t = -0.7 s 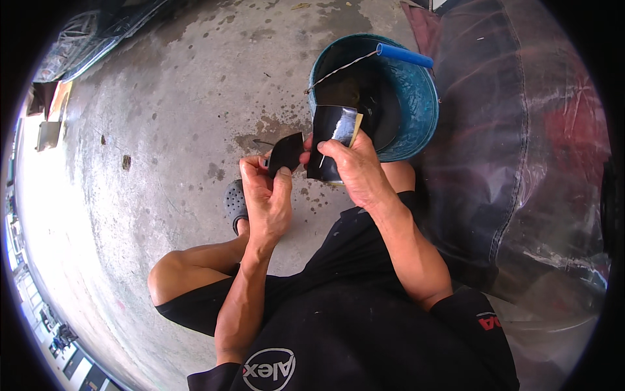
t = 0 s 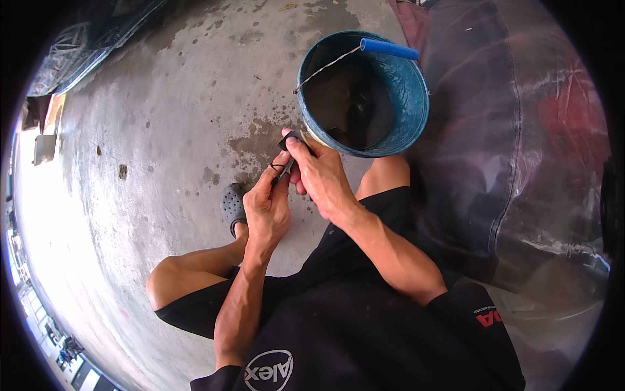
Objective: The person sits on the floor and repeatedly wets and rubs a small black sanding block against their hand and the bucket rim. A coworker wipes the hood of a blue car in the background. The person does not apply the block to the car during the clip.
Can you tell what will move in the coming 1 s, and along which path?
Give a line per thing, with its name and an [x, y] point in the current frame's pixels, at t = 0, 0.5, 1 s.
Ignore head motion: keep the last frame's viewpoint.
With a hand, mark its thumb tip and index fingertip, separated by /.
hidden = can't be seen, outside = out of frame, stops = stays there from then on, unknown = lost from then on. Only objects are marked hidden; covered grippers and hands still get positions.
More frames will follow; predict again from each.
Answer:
black sanding block: [284, 168] [219, 174] [209, 146]
black and yellow sandpaper sheets: [296, 143] [362, 108] hidden
left hand: [284, 174]/[286, 154] [201, 184]/[193, 143] [177, 138]/[214, 119]
right hand: [291, 134]/[281, 133] [355, 99]/[356, 99] [342, 86]/[352, 83]

